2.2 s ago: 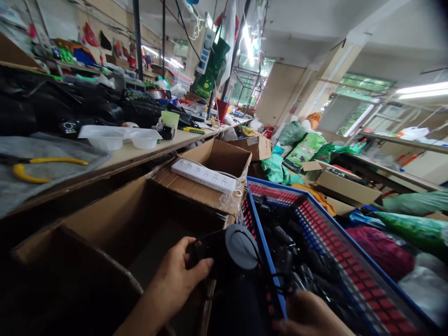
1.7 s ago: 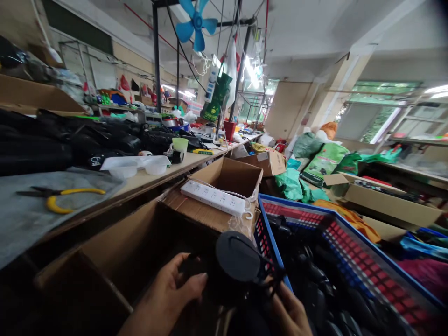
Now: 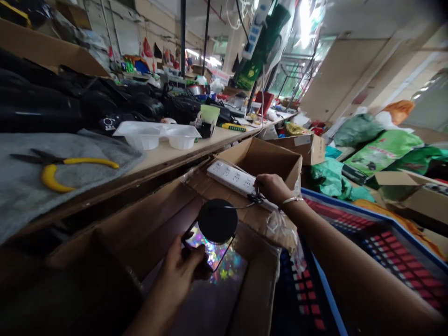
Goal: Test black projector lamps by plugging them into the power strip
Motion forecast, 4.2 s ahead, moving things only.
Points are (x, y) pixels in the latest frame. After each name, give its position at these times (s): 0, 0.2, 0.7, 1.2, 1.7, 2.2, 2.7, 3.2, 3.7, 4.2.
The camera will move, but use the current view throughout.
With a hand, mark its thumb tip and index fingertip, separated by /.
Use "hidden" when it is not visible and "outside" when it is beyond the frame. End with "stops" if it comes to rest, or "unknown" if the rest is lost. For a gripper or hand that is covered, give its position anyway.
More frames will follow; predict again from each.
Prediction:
left hand: (207, 245)/(196, 236) (202, 244)/(193, 237) (198, 243)/(193, 239) stops

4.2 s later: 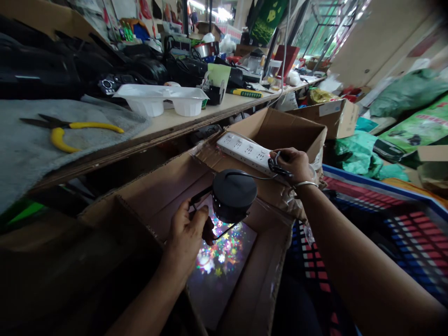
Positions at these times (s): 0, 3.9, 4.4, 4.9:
black projector lamp: (233, 197) hidden hidden outside
right hand: (272, 154)/(271, 153) outside outside outside

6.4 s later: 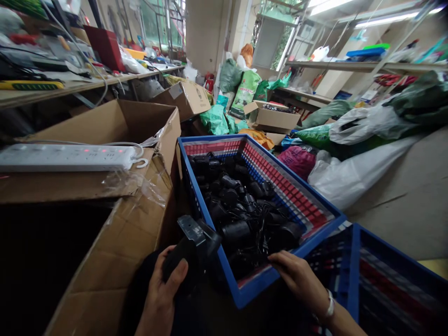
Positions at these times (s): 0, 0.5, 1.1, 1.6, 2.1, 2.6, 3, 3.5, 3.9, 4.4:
black projector lamp: (189, 256) (194, 254) (221, 284) (220, 293) (225, 293) (224, 294) (223, 292) (200, 275) (195, 273) (209, 268)
small mallet with yellow tip and black handle: hidden hidden (290, 263) (247, 274) (300, 314) (359, 315) (299, 300) (276, 280) (252, 255) hidden
left hand: (185, 257)/(180, 249) (189, 256)/(184, 250) (218, 298)/(211, 267) (224, 308)/(218, 273) (220, 314)/(218, 274) (218, 318)/(217, 275) (218, 313)/(215, 273) (184, 263)/(203, 286) (177, 261)/(204, 280) (218, 289)/(202, 266)

